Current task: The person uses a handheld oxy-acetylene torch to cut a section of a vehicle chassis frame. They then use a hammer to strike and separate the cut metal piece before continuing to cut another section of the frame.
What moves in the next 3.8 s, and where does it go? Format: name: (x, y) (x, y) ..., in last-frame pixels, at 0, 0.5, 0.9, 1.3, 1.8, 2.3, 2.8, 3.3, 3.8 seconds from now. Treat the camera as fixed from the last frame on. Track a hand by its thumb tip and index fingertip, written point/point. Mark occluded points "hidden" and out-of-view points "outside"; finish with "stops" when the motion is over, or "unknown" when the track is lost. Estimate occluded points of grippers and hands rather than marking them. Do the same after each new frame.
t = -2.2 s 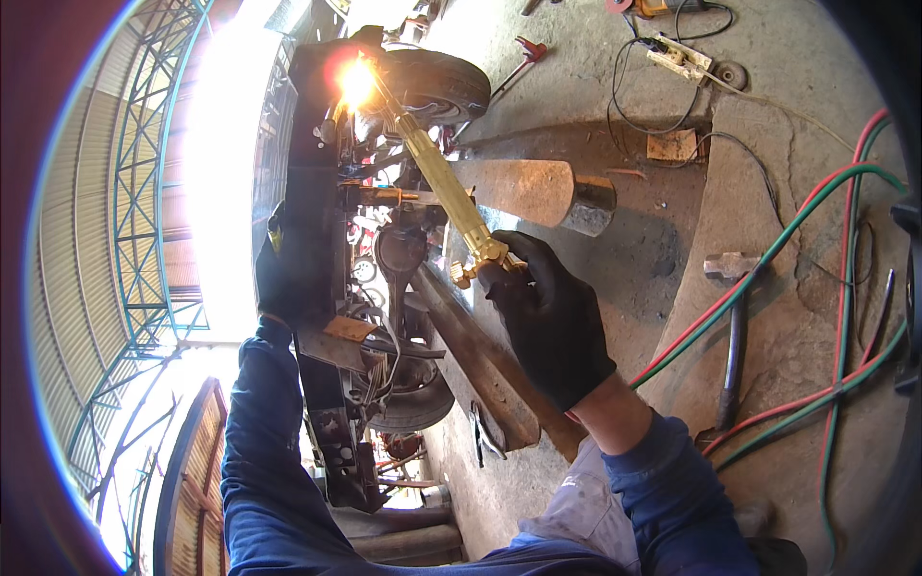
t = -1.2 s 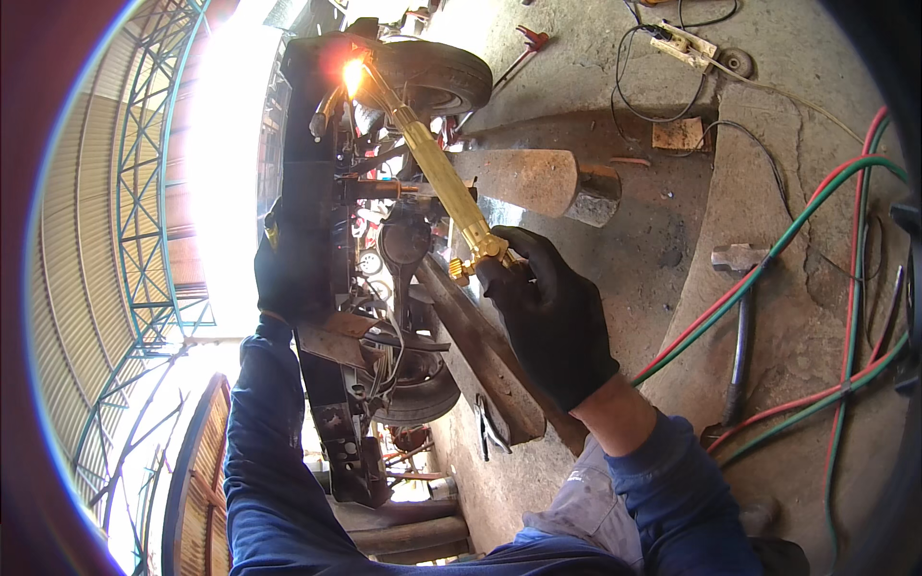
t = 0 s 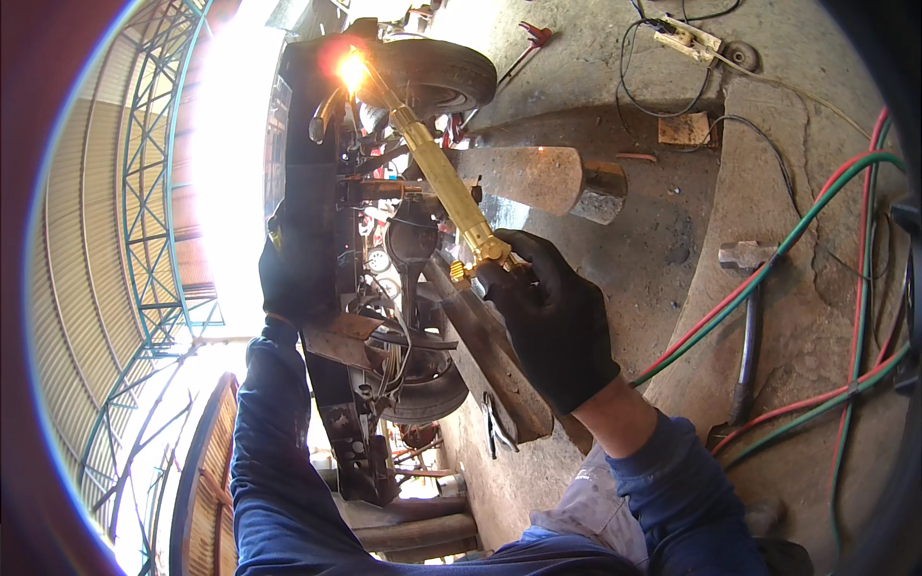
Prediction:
left hand: (317, 247)/(311, 225) (318, 247)/(311, 216) (319, 248)/(311, 217) (321, 249)/(314, 218) (322, 247)/(310, 219) (319, 244)/(302, 216) stops
right hand: (481, 280)/(498, 238) (480, 277)/(492, 237) (481, 269)/(490, 232) (476, 273)/(487, 233) (476, 268)/(493, 221) (488, 261)/(500, 216) (487, 256)/(494, 218) (484, 259)/(492, 223) (482, 263)/(494, 228)

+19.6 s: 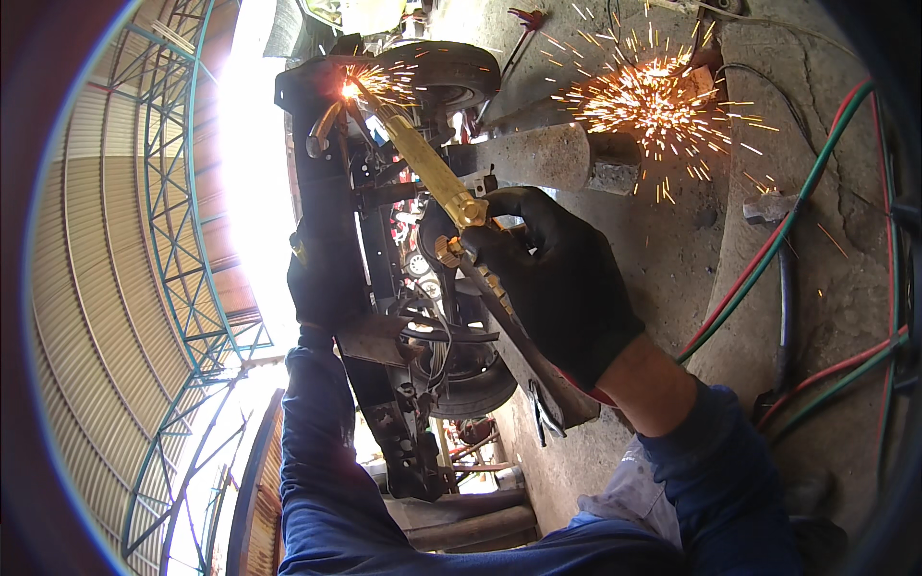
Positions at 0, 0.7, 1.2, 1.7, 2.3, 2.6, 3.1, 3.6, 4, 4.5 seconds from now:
right hand: (472, 236)/(488, 210) (470, 246)/(491, 218) (470, 246)/(492, 218) (473, 250)/(498, 224) (470, 247)/(492, 225) stops

